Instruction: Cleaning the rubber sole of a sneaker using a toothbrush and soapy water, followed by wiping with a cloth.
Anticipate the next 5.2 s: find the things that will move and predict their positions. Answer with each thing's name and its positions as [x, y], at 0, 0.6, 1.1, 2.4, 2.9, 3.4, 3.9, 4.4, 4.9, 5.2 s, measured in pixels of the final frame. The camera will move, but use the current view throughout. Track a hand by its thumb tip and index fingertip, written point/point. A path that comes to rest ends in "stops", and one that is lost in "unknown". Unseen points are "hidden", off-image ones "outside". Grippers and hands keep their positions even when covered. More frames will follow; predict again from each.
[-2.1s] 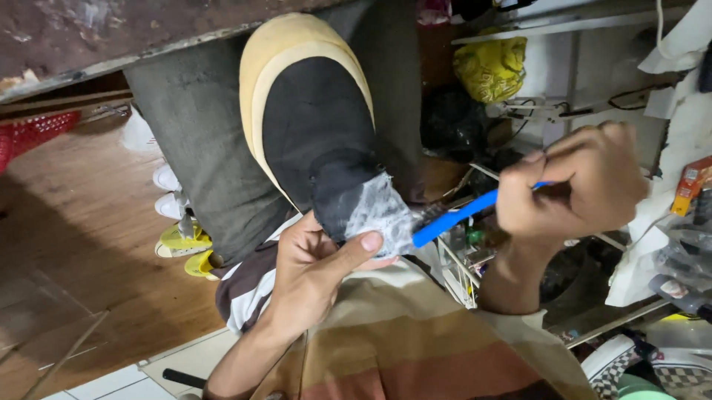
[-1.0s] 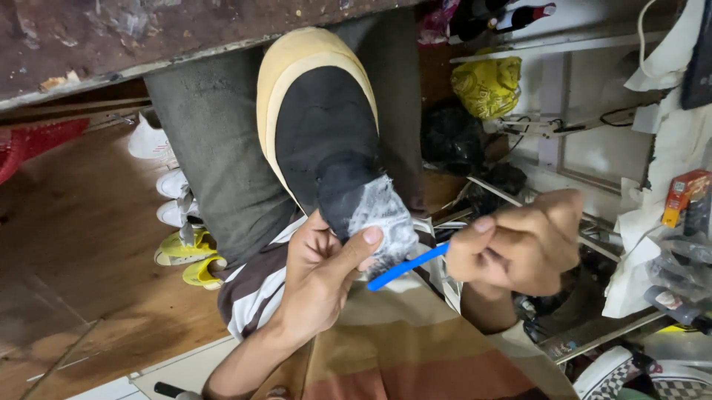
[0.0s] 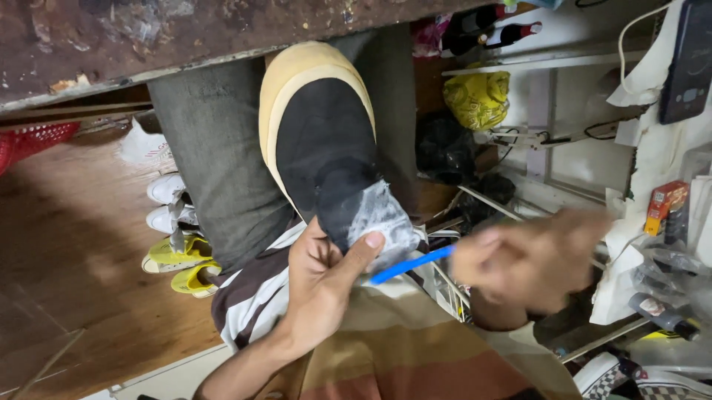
blue toothbrush: [443, 253] [453, 217] [430, 202] [444, 224] [431, 222] [424, 204] [383, 218] [382, 219] [390, 194] [354, 228]
left hand: [378, 237]/[363, 231] [361, 228]/[376, 195] [339, 219]/[337, 247] [342, 223]/[351, 249] [334, 232]/[351, 254] [305, 235]/[356, 203] [367, 251]/[348, 223] [366, 255]/[359, 226] [360, 256]/[326, 199] [364, 261]/[328, 204]
right hand: [505, 228]/[504, 255] [518, 192]/[498, 214] [475, 173]/[474, 196] [493, 196]/[477, 219] [481, 190]/[468, 214] [462, 158]/[472, 191] [436, 160]/[445, 190] [448, 160]/[451, 190] [431, 132]/[441, 162] [385, 165]/[414, 198]

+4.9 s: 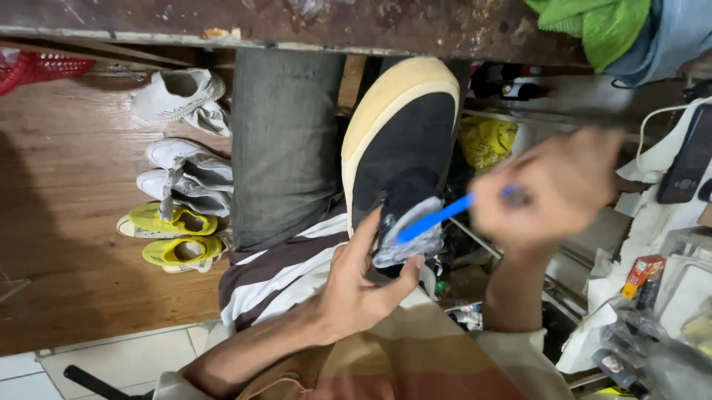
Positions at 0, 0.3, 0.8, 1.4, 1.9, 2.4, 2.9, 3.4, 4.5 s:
blue toothbrush: [458, 207] [436, 230] [465, 184] [410, 220] [401, 220] [418, 217] [448, 207] [453, 183] [419, 241]
left hand: [416, 259]/[394, 198] [417, 265]/[392, 204] [413, 261]/[386, 200] [409, 260]/[386, 202] [409, 258]/[381, 203] [405, 252]/[376, 202] [408, 256]/[383, 200] stops
right hand: [515, 159]/[518, 188] [485, 180]/[501, 215] [510, 137]/[526, 173] [463, 153]/[475, 187] [455, 154]/[465, 194] [477, 154]/[486, 186] [501, 159]/[506, 194] [504, 137]/[515, 170] [481, 201]/[487, 233]

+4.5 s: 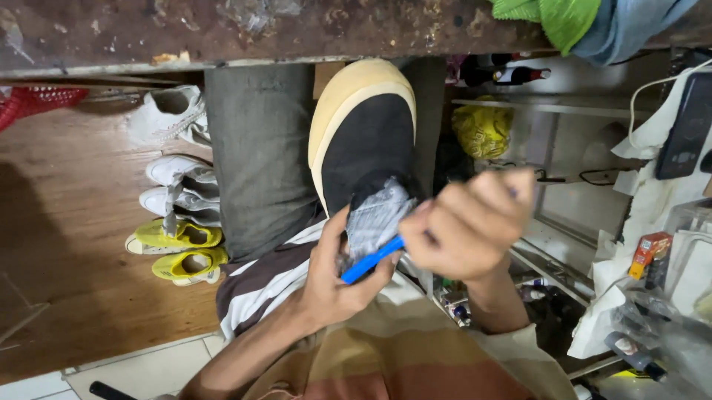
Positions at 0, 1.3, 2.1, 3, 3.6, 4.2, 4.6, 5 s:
blue toothbrush: [395, 244] [436, 238] [411, 232] [414, 229] [454, 217] [435, 210] [416, 241] [453, 194]
left hand: [394, 262]/[363, 207] [365, 246]/[366, 224] [363, 293]/[346, 222] [349, 277]/[373, 205] [341, 265]/[369, 206] [336, 254]/[367, 213] [337, 256]/[370, 209] [360, 284]/[378, 224]
right hand: [452, 199]/[461, 231] [490, 198]/[488, 225] [467, 178]/[477, 208] [466, 189]/[469, 222] [493, 187]/[495, 211] [482, 174]/[480, 206] [475, 195]/[473, 230] [495, 169]/[497, 199]

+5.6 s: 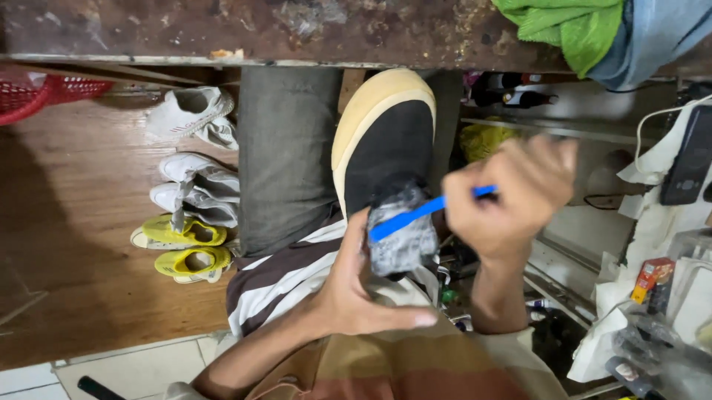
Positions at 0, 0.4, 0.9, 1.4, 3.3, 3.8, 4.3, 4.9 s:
black sneaker with cream sole: [386, 173] [382, 174] [382, 173] [382, 173] hidden hidden [368, 184] [381, 171]
blue toothbrush: [433, 206] [419, 209] [425, 218] [465, 213] outside outside stops
light blue cloth: [659, 40] [659, 40] [659, 40] [659, 40] [659, 40] [659, 40] outside [396, 218]
left hand: [430, 321]/[396, 208] [408, 266]/[387, 209] [404, 260]/[380, 202] [403, 295]/[378, 201] unknown
right hand: [485, 165]/[489, 199] [471, 159]/[475, 193] [474, 167]/[480, 198] [521, 184]/[525, 209] unknown

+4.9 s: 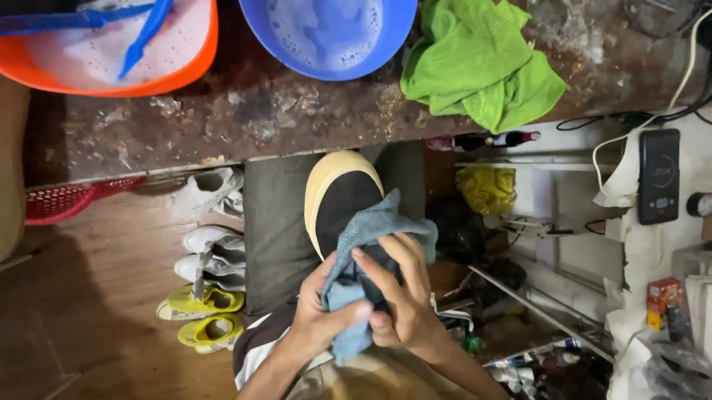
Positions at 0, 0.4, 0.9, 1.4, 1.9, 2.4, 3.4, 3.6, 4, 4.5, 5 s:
black sneaker with cream sole: [349, 222] [347, 218] [349, 222] [347, 223] [348, 224] [342, 216] [346, 219] [346, 219] [342, 219] [341, 211] [341, 195]
light blue cloth: [367, 261] [370, 257] [363, 281] [335, 276] [343, 285] [364, 266] [352, 274] [352, 274] [346, 269] [352, 269] [356, 234]
left hand: [362, 300]/[364, 262] [353, 263]/[356, 266] [356, 269]/[348, 275] [349, 273]/[341, 272] [362, 282]/[352, 261] [355, 277]/[352, 268] [314, 356]/[295, 325] [325, 322]/[301, 282] [345, 312]/[320, 272] [345, 279]/[351, 268] [348, 237]/[337, 272]
right hand: [383, 321]/[363, 256] [426, 247]/[423, 217] [388, 305]/[390, 288] [300, 289]/[333, 246] [365, 248]/[361, 266] [384, 262]/[404, 215] [436, 304]/[431, 268] [400, 295]/[411, 246] [365, 291]/[391, 256] [393, 266]/[371, 257] [374, 243]/[374, 241]

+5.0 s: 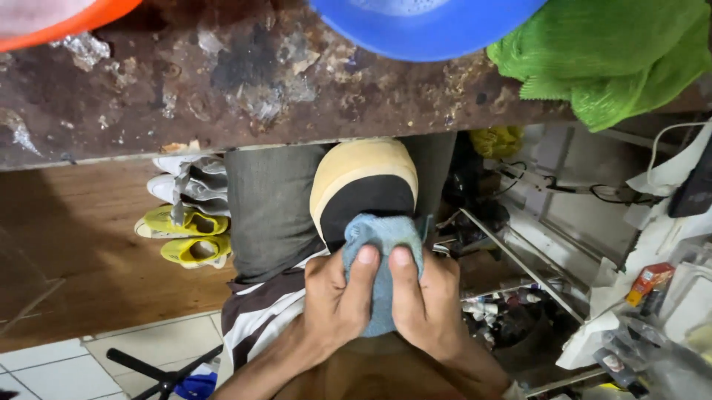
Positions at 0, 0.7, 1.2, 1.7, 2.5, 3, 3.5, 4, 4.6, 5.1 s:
black sneaker with cream sole: [367, 207] [352, 231] [342, 247] [302, 229] [343, 220] [349, 214] [347, 211] [351, 213] [351, 208] [354, 205]
light blue cloth: [383, 261] [369, 290] [372, 314] [325, 303] [362, 289] [372, 275] [365, 259] [378, 270] stops
left hand: [369, 255]/[350, 291] [360, 284]/[340, 307] [363, 336]/[364, 293] [326, 290]/[313, 307] [365, 318]/[346, 282] [354, 281]/[345, 291] [359, 278]/[360, 264] [382, 315]/[371, 256] [389, 292]/[381, 257] [351, 270]/[349, 303]
right hand: [397, 256]/[402, 267] [375, 286]/[368, 277] [432, 301]/[388, 268] [357, 267]/[345, 277] [386, 299]/[387, 264] [376, 287]/[391, 277] [386, 252]/[388, 268] [400, 260]/[388, 257] [431, 240]/[402, 280] [417, 262]/[393, 278]

